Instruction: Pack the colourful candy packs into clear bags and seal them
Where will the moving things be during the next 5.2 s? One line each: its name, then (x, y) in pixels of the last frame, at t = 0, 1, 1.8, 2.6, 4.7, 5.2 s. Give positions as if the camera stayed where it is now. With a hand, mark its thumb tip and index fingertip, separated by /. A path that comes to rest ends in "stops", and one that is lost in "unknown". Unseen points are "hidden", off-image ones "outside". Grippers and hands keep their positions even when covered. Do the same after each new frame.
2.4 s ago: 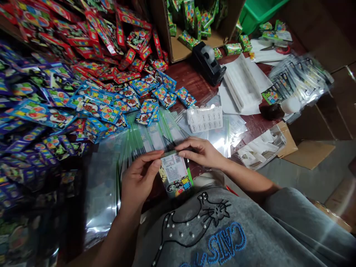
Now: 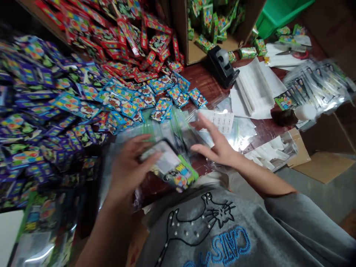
green and black printed candy bag: (171, 166) (176, 177) (172, 176) (175, 177) hidden hidden
left hand: (162, 153)/(150, 140) (160, 166)/(156, 165) (156, 163)/(147, 152) (162, 162)/(162, 161) (144, 180)/(127, 169) unknown
right hand: (191, 149)/(192, 114) (181, 161)/(185, 132) (176, 157)/(178, 128) (173, 157)/(177, 121) (154, 174)/(145, 162) (126, 172)/(123, 159)

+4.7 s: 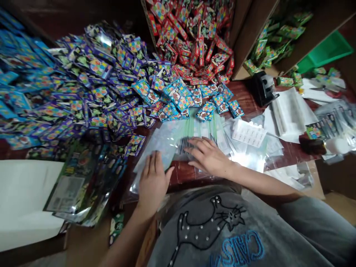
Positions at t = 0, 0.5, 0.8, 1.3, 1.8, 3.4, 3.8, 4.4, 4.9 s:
green and black printed candy bag: hidden hidden hidden (208, 167) (177, 171) (168, 148) stops
blue candy pack: hidden hidden hidden hidden hidden (151, 121) (202, 137) (198, 140) (195, 142)
right hand: (189, 162)/(184, 150) (185, 150)/(181, 140) unknown

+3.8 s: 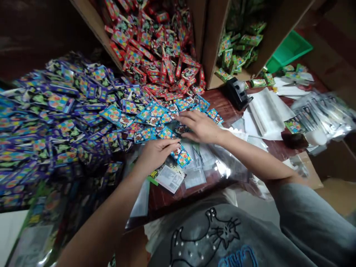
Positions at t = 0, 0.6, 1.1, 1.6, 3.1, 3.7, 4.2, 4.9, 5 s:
purple candy pack: hidden hidden (150, 114) (196, 154) stops
red candy pack: hidden hidden hidden hidden (213, 126) (231, 172) (232, 163) stops
green candy pack: hidden hidden hidden hidden (245, 150) (239, 163) (245, 158) (229, 148) (226, 147)
left hand: (178, 145)/(179, 143) (190, 169)/(189, 157) (184, 169)/(177, 151) (186, 165)/(178, 145) (208, 127)/(202, 125) (221, 177)/(223, 154) (227, 163)/(221, 158) (177, 182)/(177, 149) (163, 193)/(172, 162)
right hand: (183, 134)/(174, 120) (95, 132)/(96, 133) (145, 127)/(139, 116) (199, 163)/(185, 142) (250, 148)/(244, 144) (237, 173)/(232, 153) (241, 173)/(246, 160) (221, 175)/(221, 152) (219, 172)/(217, 151)

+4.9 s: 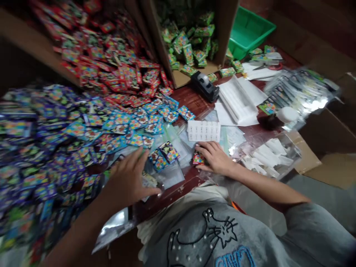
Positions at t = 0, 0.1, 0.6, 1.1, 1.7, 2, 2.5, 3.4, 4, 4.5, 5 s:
green and black printed candy bag: (142, 178) (136, 180) (138, 195) (132, 200) (141, 191) (140, 189) (141, 191) (145, 186) (160, 185) (157, 189) (150, 199)
blue candy pack: (158, 159) (158, 159) (158, 159) (155, 180) (158, 178) hidden hidden hidden hidden hidden hidden
purple candy pack: (169, 152) (169, 152) (169, 152) (165, 159) (160, 168) (157, 172) (158, 182) hidden hidden hidden hidden
red candy pack: (199, 158) (195, 157) (181, 152) (167, 147) (167, 147) (167, 147) (167, 147) (167, 147) (168, 142) (145, 158) (112, 179)
green candy pack: (197, 142) (195, 142) (183, 138) (183, 138) (183, 138) (183, 138) (183, 138) (183, 138) (182, 138) hidden hidden
left hand: (152, 186)/(145, 153) (138, 200)/(142, 167) (140, 203)/(145, 182) (141, 202)/(123, 185) (148, 195)/(136, 177) (147, 194)/(135, 177) (145, 196)/(135, 176) (154, 184)/(135, 167) (150, 171)/(140, 159) (145, 175)/(134, 158) (127, 187)/(114, 171)
right hand: (195, 171)/(194, 148) (192, 168)/(188, 147) (169, 174)/(149, 148) (161, 193)/(145, 177) (158, 189)/(139, 178) (165, 184)/(144, 167) (163, 190)/(146, 179) (155, 203)/(136, 170) (178, 152)/(162, 135) (165, 152)/(139, 159) (146, 176)/(105, 166)

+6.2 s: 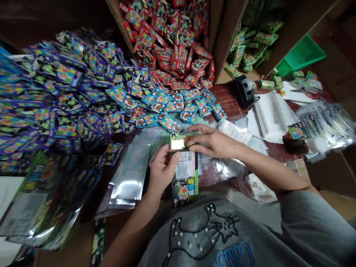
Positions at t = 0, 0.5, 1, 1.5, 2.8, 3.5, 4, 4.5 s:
green and black printed candy bag: (184, 177) (187, 177) (179, 178) (182, 180) (216, 166) (211, 172) (202, 169) hidden
green candy pack: (180, 142) (188, 148) hidden hidden hidden hidden hidden hidden
white sticker sheet: (234, 132) (234, 132) (234, 132) (234, 132) (233, 136) (237, 132) (237, 132) (226, 135)
left hand: (179, 153)/(176, 147) (183, 160)/(171, 148) (169, 162)/(161, 155) (168, 160)/(164, 156) (230, 146)/(224, 145) (214, 154)/(207, 149) (203, 149)/(191, 144) unknown
right hand: (189, 149)/(186, 148) (195, 149)/(183, 145) (189, 161)/(191, 151) (190, 160)/(185, 153) (234, 128)/(233, 130) (217, 152)/(215, 139) (219, 142)/(218, 124) (231, 125)/(230, 126)

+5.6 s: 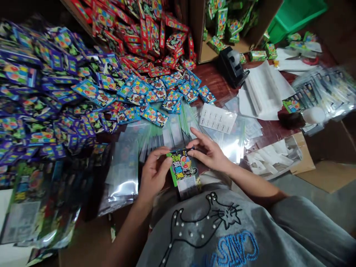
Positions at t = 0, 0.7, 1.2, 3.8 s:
green and black printed candy bag: (183, 172) (183, 178) (180, 180) hidden
left hand: (173, 158)/(168, 153) (171, 155)/(171, 156) (170, 165)/(169, 162) (86, 247)/(83, 234)
right hand: (189, 153)/(189, 126) (184, 158)/(185, 123) (188, 160)/(179, 133) (131, 180)/(96, 184)

